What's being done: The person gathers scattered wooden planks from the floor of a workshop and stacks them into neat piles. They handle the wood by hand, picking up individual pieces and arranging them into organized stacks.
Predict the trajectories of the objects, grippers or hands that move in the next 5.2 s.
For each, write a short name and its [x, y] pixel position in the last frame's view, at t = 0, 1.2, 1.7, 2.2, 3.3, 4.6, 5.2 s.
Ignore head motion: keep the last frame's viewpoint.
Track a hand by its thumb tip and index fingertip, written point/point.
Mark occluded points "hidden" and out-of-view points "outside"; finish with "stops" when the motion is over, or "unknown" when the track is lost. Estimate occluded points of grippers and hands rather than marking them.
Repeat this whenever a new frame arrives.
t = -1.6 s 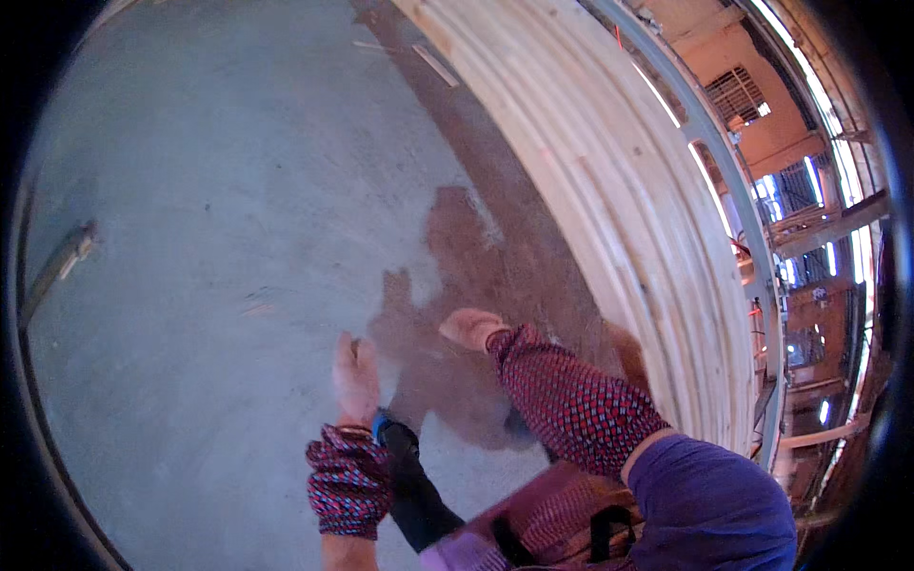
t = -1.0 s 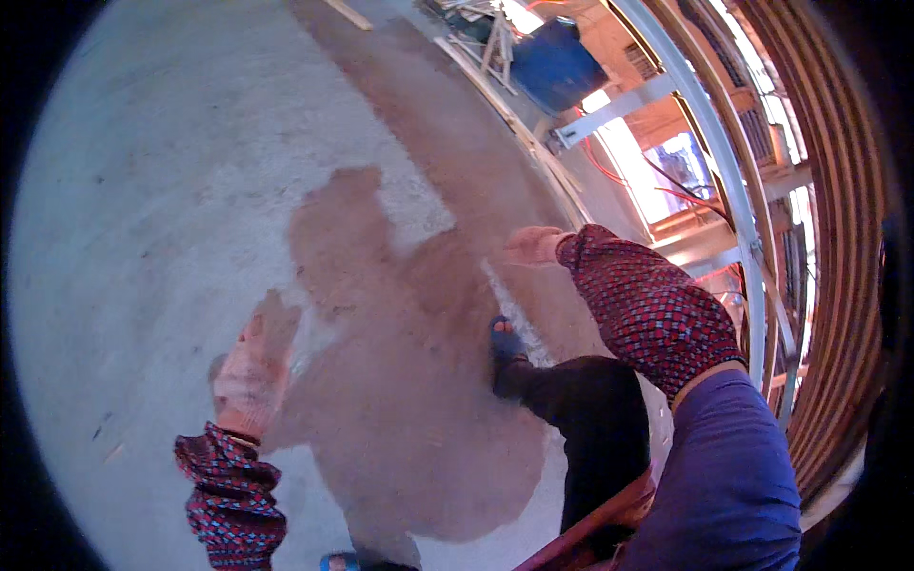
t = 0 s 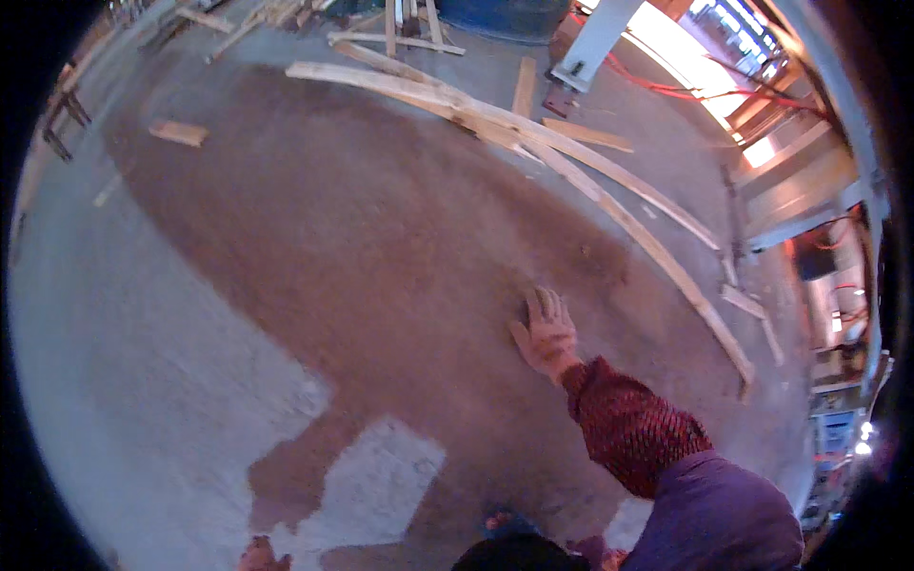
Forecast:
short wooden plank: [179, 133] [179, 133] [179, 133] [179, 133] [177, 73] [218, 110] hidden
long narrow wooden slat: hidden [193, 5] [193, 5] [193, 5] [196, 18] [208, 109] hidden
left hand: [289, 552]/[262, 531] [208, 171]/[194, 165] [221, 162]/[201, 157] [215, 161]/[195, 165] [205, 106]/[184, 115] [217, 125]/[221, 128] [231, 135]/[241, 135]
right hand: [522, 323]/[538, 290] [543, 352]/[549, 322] [334, 108]/[339, 106] [230, 43]/[237, 48] [226, 42]/[234, 37] [246, 113]/[262, 117] [509, 160]/[521, 150]

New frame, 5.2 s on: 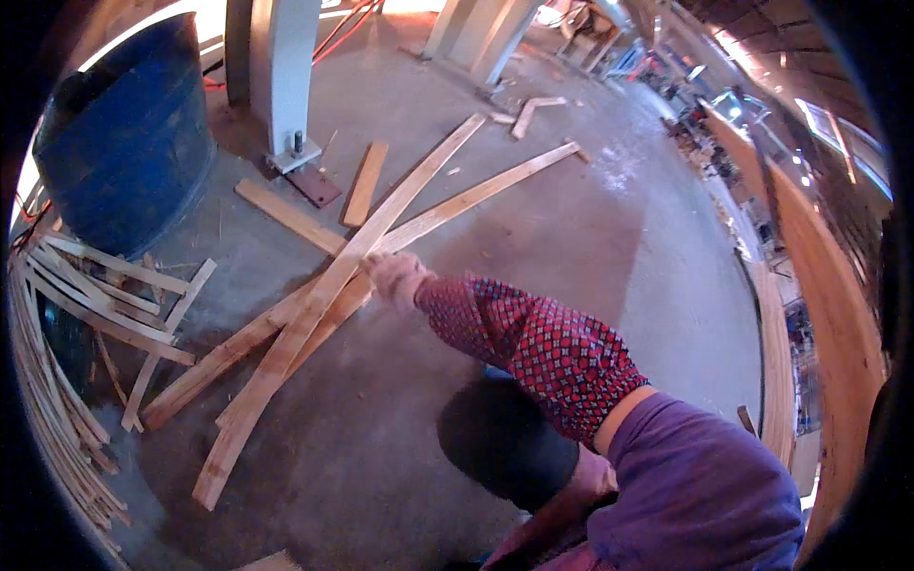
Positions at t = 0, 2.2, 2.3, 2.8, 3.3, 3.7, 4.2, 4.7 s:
short wooden plank: hidden hidden [458, 355] [458, 352] [455, 349] [455, 347] [473, 335] [488, 325]
long pale wooden plank: [340, 271] [417, 383] [422, 393] [420, 390] [429, 381] [429, 382] [442, 374] [484, 336]
long knotty wooden plank: [388, 244] [388, 244] [388, 244] [376, 287] [443, 340] [422, 366] [435, 358] [479, 329]
wide wooden board: [326, 325] [326, 325] [326, 325] [326, 325] [326, 325] [330, 328] [296, 229] [356, 206]
left hand: [233, 563]/[233, 551] [434, 372]/[411, 361] [455, 365]/[432, 355] [451, 358]/[429, 335] [448, 356]/[424, 337] [448, 356]/[426, 345] [448, 359]/[425, 353] [453, 379]/[429, 361]
right hand: [380, 286]/[369, 267] [456, 311]/[438, 298] [426, 246]/[414, 225] [435, 252]/[429, 248] [475, 320]/[471, 316] [349, 322]/[338, 311] [314, 246]/[315, 226] [378, 194]/[369, 187]

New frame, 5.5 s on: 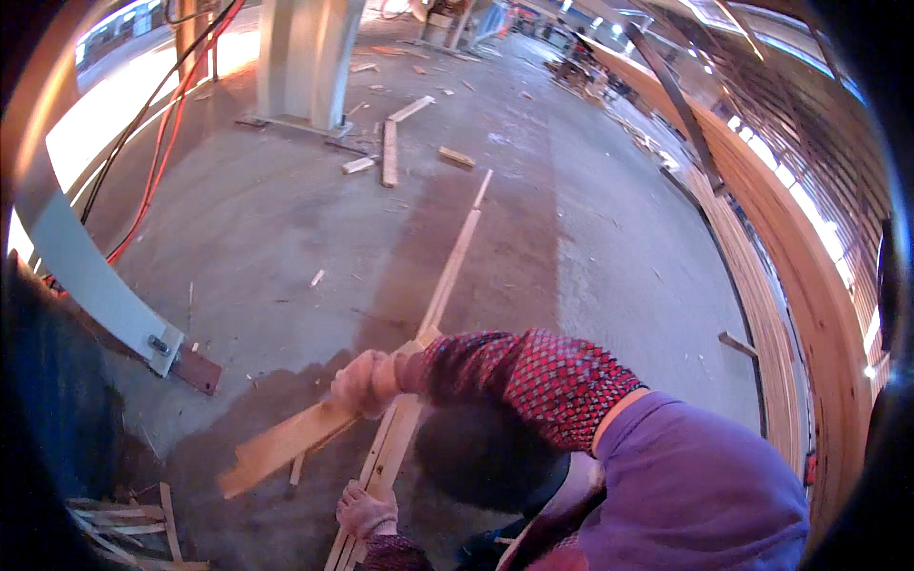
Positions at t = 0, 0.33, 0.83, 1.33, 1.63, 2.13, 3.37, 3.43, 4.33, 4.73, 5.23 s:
short wooden plank: [393, 457] [376, 461] [393, 339] [407, 263] hidden hidden [414, 264] [416, 264] [415, 275] [405, 268] [385, 274]
long pale wooden plank: [396, 421] [388, 396] [410, 288] [401, 262] [397, 266] [407, 248] [437, 233] [442, 231] [445, 234] [433, 227] [423, 226]
long knotty wooden plank: [388, 418] [383, 392] [408, 280] [400, 242] [393, 245] [403, 231] [433, 232] [438, 230] hidden hidden hidden
wide wooden board: [326, 418] [362, 307] [474, 222] [425, 203] [360, 242] [349, 284] [361, 308] [363, 306] [373, 306] [368, 288] [351, 270]
short wooden offcut: hidden hidden [479, 232] [446, 200] [388, 221] hidden hidden hidden hidden hidden hidden
medium wooden plank: [390, 153] [390, 153] [390, 153] [390, 153] [390, 153] [390, 153] [434, 135] [452, 134] [437, 142] [523, 178] [598, 222]
medium pale wooden plank: [411, 108] [411, 108] [411, 108] [411, 108] [411, 108] [411, 108] [411, 108] [411, 108] [431, 134] [512, 161] [589, 200]
left hand: [382, 493]/[350, 485] [378, 501]/[341, 499] [391, 374]/[362, 362] [400, 278]/[381, 267] [403, 279]/[379, 262] [399, 282]/[389, 256] [401, 284]/[367, 253] [399, 284]/[369, 252] [387, 290]/[360, 261] [391, 296]/[360, 256] [367, 298]/[343, 259]
right hand: [363, 399]/[353, 396] [433, 323]/[428, 315] [479, 251]/[481, 250] [465, 216]/[463, 208] [412, 219]/[401, 215] [394, 239]/[380, 245] [431, 141]/[428, 138] [449, 142]/[442, 137] [429, 142]/[432, 146] [524, 185]/[522, 188] [601, 238]/[603, 227]

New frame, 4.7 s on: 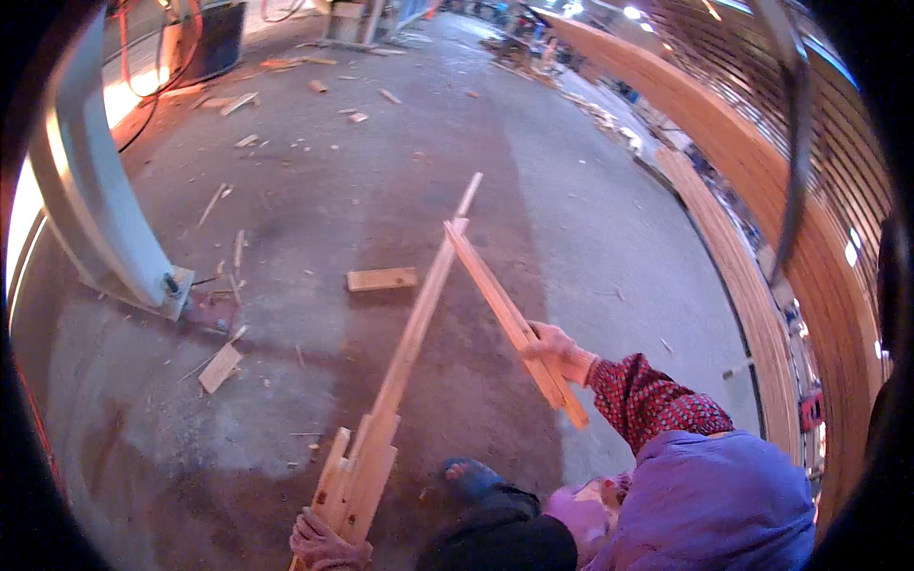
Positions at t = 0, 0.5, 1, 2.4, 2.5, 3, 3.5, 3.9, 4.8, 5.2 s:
short wooden plank: [366, 500] [341, 484] [393, 480] [604, 337] [616, 330] [620, 333] [607, 320] [611, 339] [654, 345] [675, 327]
long pale wooden plank: [386, 411] [370, 392] [411, 386] [619, 309] [631, 303] [633, 314] [616, 299] [610, 308] [646, 309] [664, 294]
wide wooden board: [326, 492] [305, 467] [360, 457] [611, 302] [623, 294] [629, 301] [616, 287] [609, 308] [640, 319] [663, 308]
medium wooden plank: [521, 331] [644, 386] [662, 411] [688, 407] [688, 405] [694, 434] [710, 396] [694, 343] [690, 346] [698, 334]
medium pale wooden plank: [503, 317] [652, 381] [665, 399] [697, 382] [697, 380] hidden hidden hidden hidden hidden
left hand: [362, 544]/[302, 508] [331, 522]/[282, 489] [396, 511]/[353, 476] [608, 343]/[597, 307] [618, 337]/[608, 304] [620, 343]/[611, 308] [609, 334]/[603, 299] [616, 350]/[607, 308] [660, 353]/[638, 326] [685, 335]/[665, 324]
right hand: [525, 352]/[518, 338] [641, 412]/[642, 383] [654, 433]/[659, 412] [673, 426]/[688, 420] [673, 424]/[686, 419] [679, 435]/[688, 428] [691, 392]/[697, 381] [689, 367]/[695, 353] [689, 372]/[693, 362] [699, 358]/[698, 354]

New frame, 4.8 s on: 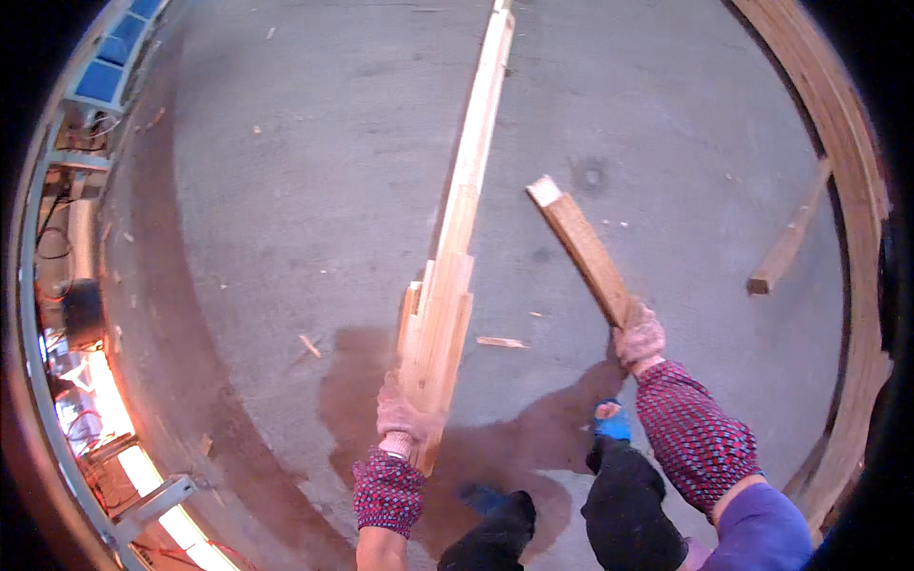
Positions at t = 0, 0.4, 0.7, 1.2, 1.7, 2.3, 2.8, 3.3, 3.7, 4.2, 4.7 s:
short wooden plank: [446, 378] [468, 354] [489, 334] [528, 88] outside outside outside outside outside hidden hidden
long pale wooden plank: [447, 278] [466, 238] [488, 190] outside outside outside outside outside outside outside outside
wide wooden board: [407, 343] [430, 321] hidden hidden hidden hidden hidden hidden hidden hidden hidden
medium wooden plank: [607, 285] [596, 292] [648, 281] [731, 132] outside outside outside outside hidden hidden hidden
left hand: [438, 411]/[389, 375] [468, 395]/[437, 361] [489, 388]/[460, 343] [533, 142]/[469, 116] outside outside outside outside outside outside outside
right hand: [615, 330]/[631, 299] [610, 336]/[621, 309] [662, 319]/[669, 297] [754, 170]/[756, 168] outside outside outside outside outside unknown

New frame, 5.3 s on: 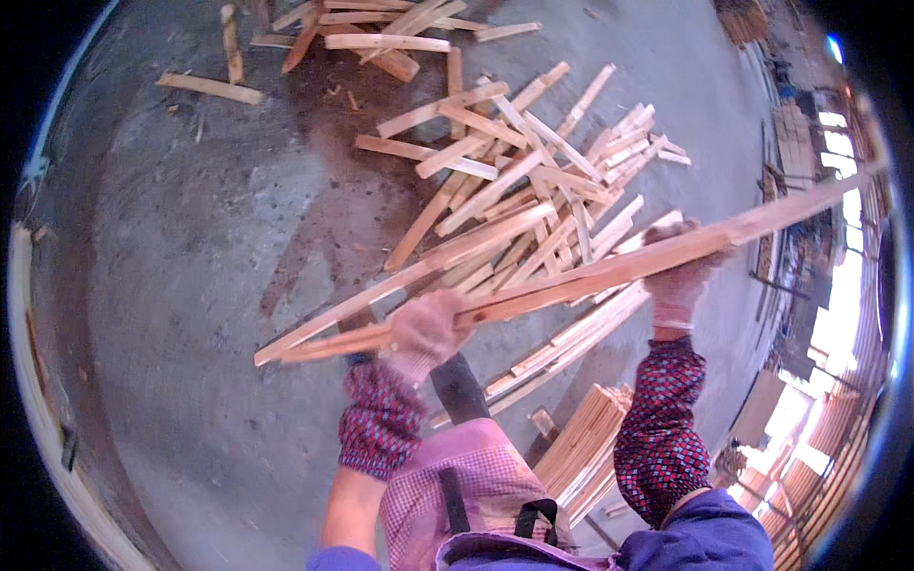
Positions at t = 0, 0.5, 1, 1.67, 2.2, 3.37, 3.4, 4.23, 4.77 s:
long narrow wooden slat: [400, 281] [400, 281] [430, 273] [497, 315] [608, 296] [688, 265] [686, 267] [623, 239] [634, 248]
long pale wooden plank: [586, 280] [443, 281] [466, 269] [486, 325] [614, 337] [697, 325] [697, 323] [665, 319] [658, 315]
left hand: [468, 324]/[458, 306] [359, 345]/[353, 314] [356, 340]/[348, 310] [360, 457]/[352, 422] [503, 379]/[491, 356] [660, 271]/[651, 255] [658, 273]/[651, 259] [592, 246]/[588, 243] [649, 338]/[642, 317]
right hand: [729, 250]/[684, 227] [458, 281]/[483, 255] [460, 258]/[453, 263] [482, 321]/[470, 322] [620, 331]/[595, 333] [698, 320]/[688, 321] [698, 320]/[687, 320] [668, 313]/[660, 317] [665, 307]/[655, 313]

